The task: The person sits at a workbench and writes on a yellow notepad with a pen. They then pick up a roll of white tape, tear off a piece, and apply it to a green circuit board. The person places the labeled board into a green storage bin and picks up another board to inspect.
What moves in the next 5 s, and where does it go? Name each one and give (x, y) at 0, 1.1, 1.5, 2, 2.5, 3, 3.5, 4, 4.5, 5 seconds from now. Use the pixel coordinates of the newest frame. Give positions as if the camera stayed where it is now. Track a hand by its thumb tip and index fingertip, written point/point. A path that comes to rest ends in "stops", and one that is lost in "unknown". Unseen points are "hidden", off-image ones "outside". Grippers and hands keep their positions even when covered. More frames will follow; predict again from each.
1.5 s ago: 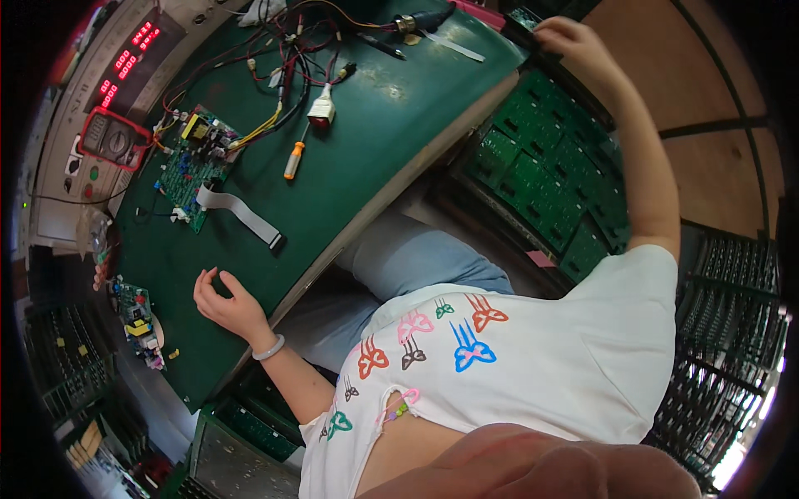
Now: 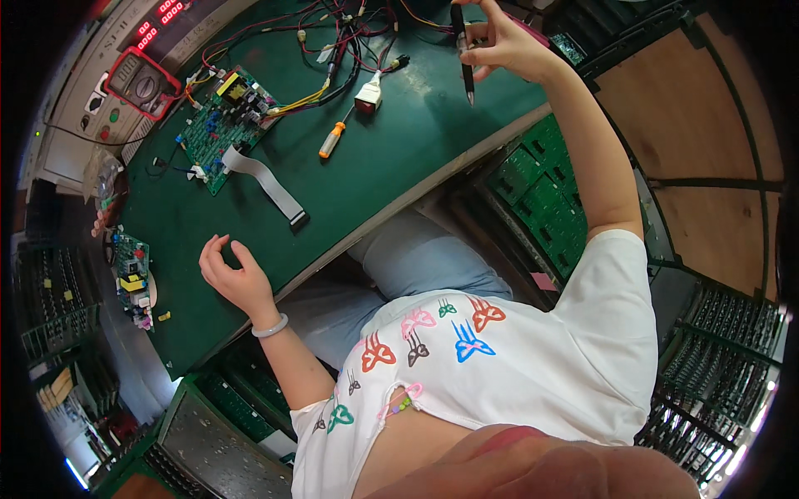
black pen: (463, 54) (475, 83) stops
pair of flat green circuit boards: hidden (506, 178) (511, 177) (514, 177) (521, 166) (544, 155) (558, 187) (577, 163) (207, 271) (208, 259)
left hand: (234, 243)/(225, 238) (228, 245)/(220, 240) (229, 246)/(222, 240) (231, 242)/(224, 235) (234, 239)/(228, 233) (236, 238)/(231, 232) (234, 236)/(228, 231) (231, 244)/(218, 237) (252, 344)/(236, 345) (288, 313)/(285, 304)
right hand: (465, 57)/(454, 5) (517, 186)/(524, 186) (526, 190)/(538, 187) (517, 199)/(516, 202) (525, 190)/(523, 188) (544, 183)/(542, 181) (557, 213)/(558, 215) (599, 204)/(598, 195) (230, 247)/(230, 243) (351, 269)/(345, 256)

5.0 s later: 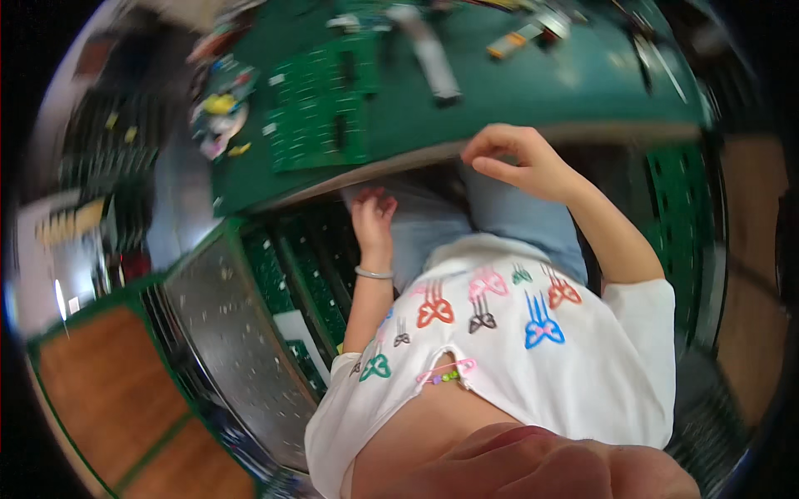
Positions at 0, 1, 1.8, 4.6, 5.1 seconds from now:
right hand: (476, 165)/(471, 153) (583, 300)/(590, 298) (582, 301)/(587, 297) unknown

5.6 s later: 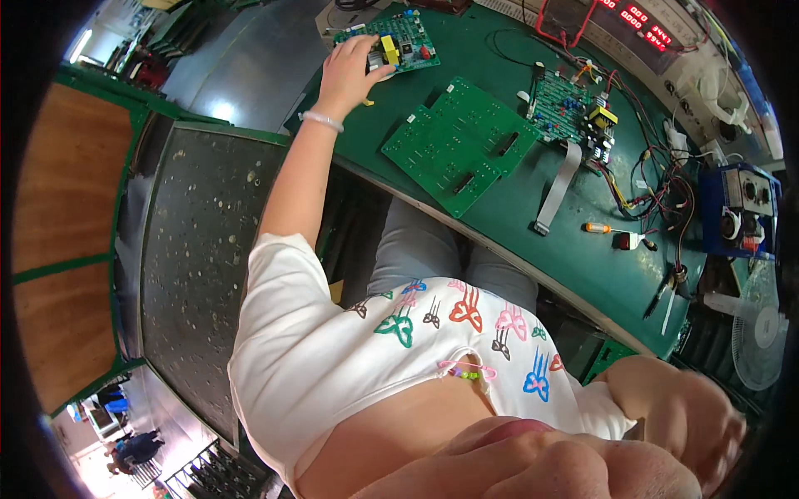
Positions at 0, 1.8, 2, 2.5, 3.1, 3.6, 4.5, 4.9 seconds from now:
circuit board with yellow transformer: (387, 46) (351, 67) (339, 70) (296, 97) (254, 98) (270, 95) (281, 100) (285, 98)
left hand: (388, 66)/(376, 42) (364, 97)/(359, 52) (351, 97)/(340, 55) (297, 126)/(278, 93) (178, 121)/(200, 87) (183, 116)/(226, 86) (199, 139)/(226, 89) (203, 148)/(228, 91)
right hand: (680, 472)/(706, 452) (587, 276)/(593, 257) (572, 267)/(575, 251) (512, 259)/(509, 249) (514, 262)/(512, 254) (518, 267)/(516, 260) stops

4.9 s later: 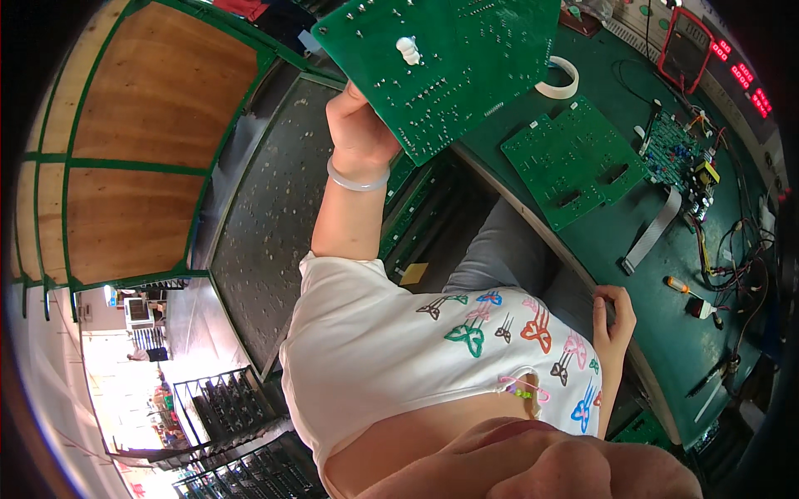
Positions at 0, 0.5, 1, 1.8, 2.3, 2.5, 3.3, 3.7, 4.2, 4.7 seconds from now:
circuit board with yellow transformer: (439, 62) (494, 79) (490, 78) (481, 70) (456, 56) (463, 67) (481, 82) (477, 59) (425, 90) (414, 91)
roll of white tape: (557, 77) (557, 77) (557, 77) (557, 77) (557, 77) (557, 77) (557, 77) (557, 77) (554, 75) (542, 70)
left hand: (349, 84)/(384, 42) (466, 152)/(441, 54) (476, 153)/(461, 72) (467, 117)/(453, 54) (449, 98)/(445, 53) (447, 114)/(450, 68) (448, 123)/(457, 80) (455, 96)/(458, 60) (414, 138)/(407, 101) (408, 141)/(395, 106)
right hand: (600, 300)/(601, 294) (601, 300)/(602, 293) (601, 299)/(602, 293) (601, 299)/(601, 292) (601, 298)/(600, 291) (601, 297)/(600, 292) (599, 299)/(600, 290) (609, 274)/(612, 260) (558, 102)/(573, 65) (545, 93)/(562, 52)

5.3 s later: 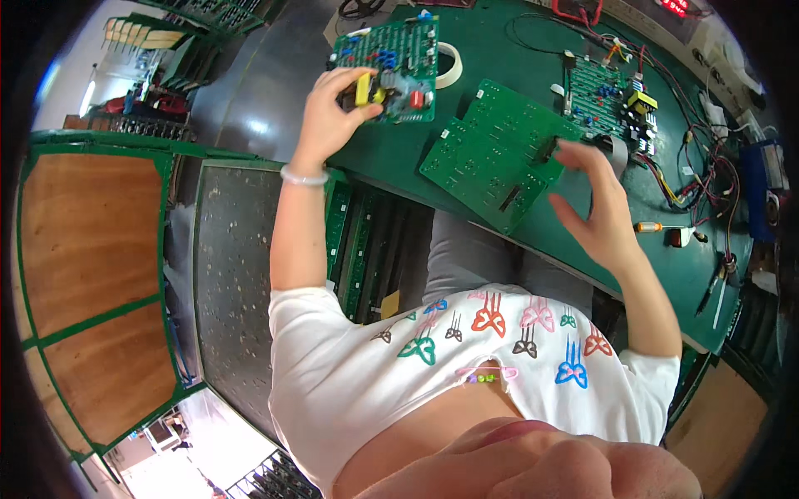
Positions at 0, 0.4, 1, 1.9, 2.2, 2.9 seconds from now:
circuit board with yellow transformer: (385, 69) (432, 54) (398, 46) (383, 81) (387, 76) (361, 142)
left hand: (377, 109)/(374, 74) (422, 81)/(423, 51) (383, 80)/(378, 51) (359, 140)/(354, 97) (369, 136)/(363, 95) (362, 185)/(345, 144)
right hand: (560, 196)/(565, 145) (605, 259)/(627, 224) (591, 257)/(601, 232) (584, 249)/(582, 241) (579, 248)/(577, 240) (576, 249)/(574, 241)

